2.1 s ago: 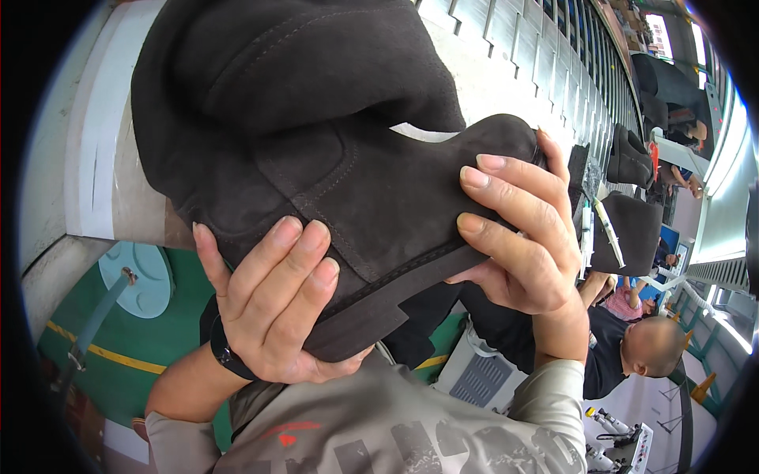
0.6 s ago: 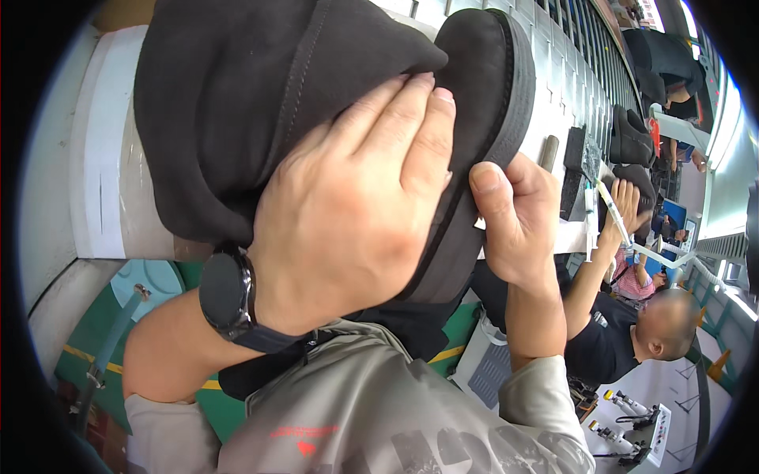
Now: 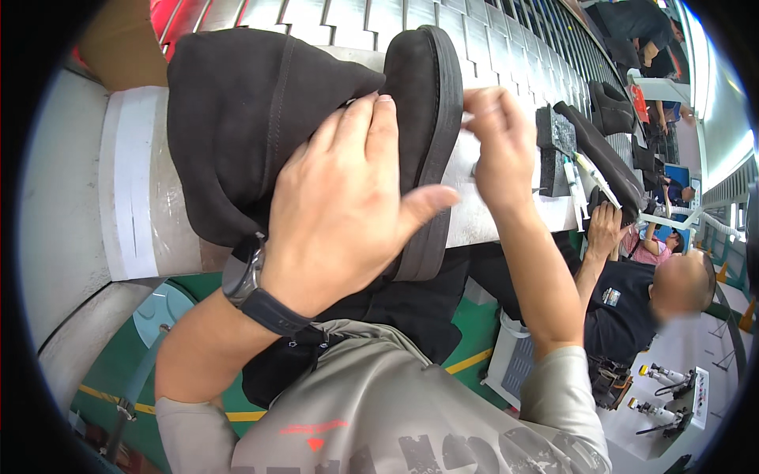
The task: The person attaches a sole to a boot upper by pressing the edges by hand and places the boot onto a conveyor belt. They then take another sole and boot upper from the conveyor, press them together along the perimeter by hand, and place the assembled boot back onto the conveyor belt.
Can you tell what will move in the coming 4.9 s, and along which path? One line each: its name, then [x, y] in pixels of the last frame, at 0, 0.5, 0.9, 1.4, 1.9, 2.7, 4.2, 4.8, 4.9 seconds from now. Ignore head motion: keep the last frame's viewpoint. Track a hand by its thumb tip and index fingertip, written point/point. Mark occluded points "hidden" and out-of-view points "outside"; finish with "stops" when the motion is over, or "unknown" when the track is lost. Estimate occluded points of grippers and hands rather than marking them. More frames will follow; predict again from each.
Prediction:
dark suede tall boot: [314, 130] [306, 129] [327, 157] [566, 257] [602, 134] [531, 238] [466, 235] stops
left hand: [430, 180]/[393, 93] [442, 176]/[381, 90] [334, 261]/[347, 185] [509, 323]/[603, 210] [582, 195]/[608, 75] [527, 346]/[566, 283] [392, 312]/[403, 195] [398, 304]/[416, 194] [402, 305]/[422, 197]
right hand: [469, 90]/[457, 96] [381, 15]/[393, 35] [391, 252]/[447, 168] [674, 253]/[632, 149] [656, 174]/[631, 103] [516, 298]/[592, 218] [508, 319]/[482, 238] [494, 308]/[475, 239] [495, 309]/[474, 240]

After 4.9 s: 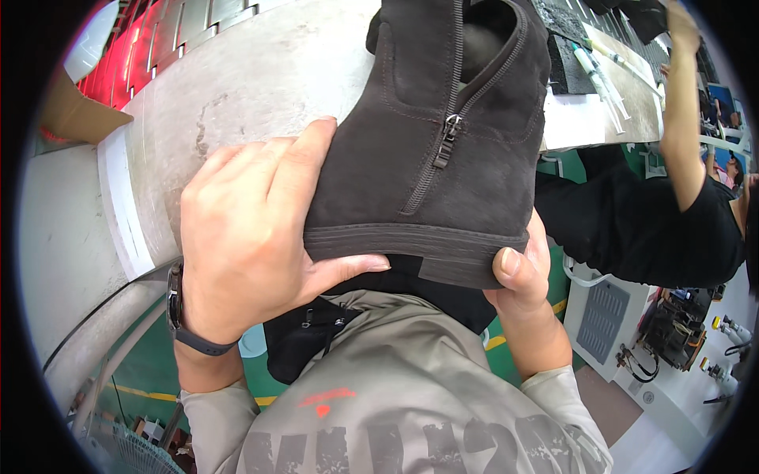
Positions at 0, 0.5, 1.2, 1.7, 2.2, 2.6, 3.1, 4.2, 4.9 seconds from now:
dark suede tall boot: [436, 148] [386, 235] [369, 269] [382, 207] [403, 205] [398, 222] [392, 243] outside outside
left hand: [368, 261]/[329, 112] [354, 297]/[288, 165] [338, 173]/[251, 21] [327, 188]/[315, 72] [333, 169]/[341, 106] [314, 129]/[317, 61] [309, 103]/[303, 66] [251, 187]/[236, 174] [232, 180]/[227, 177]
right hand: [501, 254]/[472, 161] [501, 292]/[453, 172] [340, 287]/[347, 211] [342, 282]/[344, 204] [341, 283]/[341, 205] [330, 290]/[327, 213] [339, 296]/[333, 224] outside [400, 65]/[415, 43]

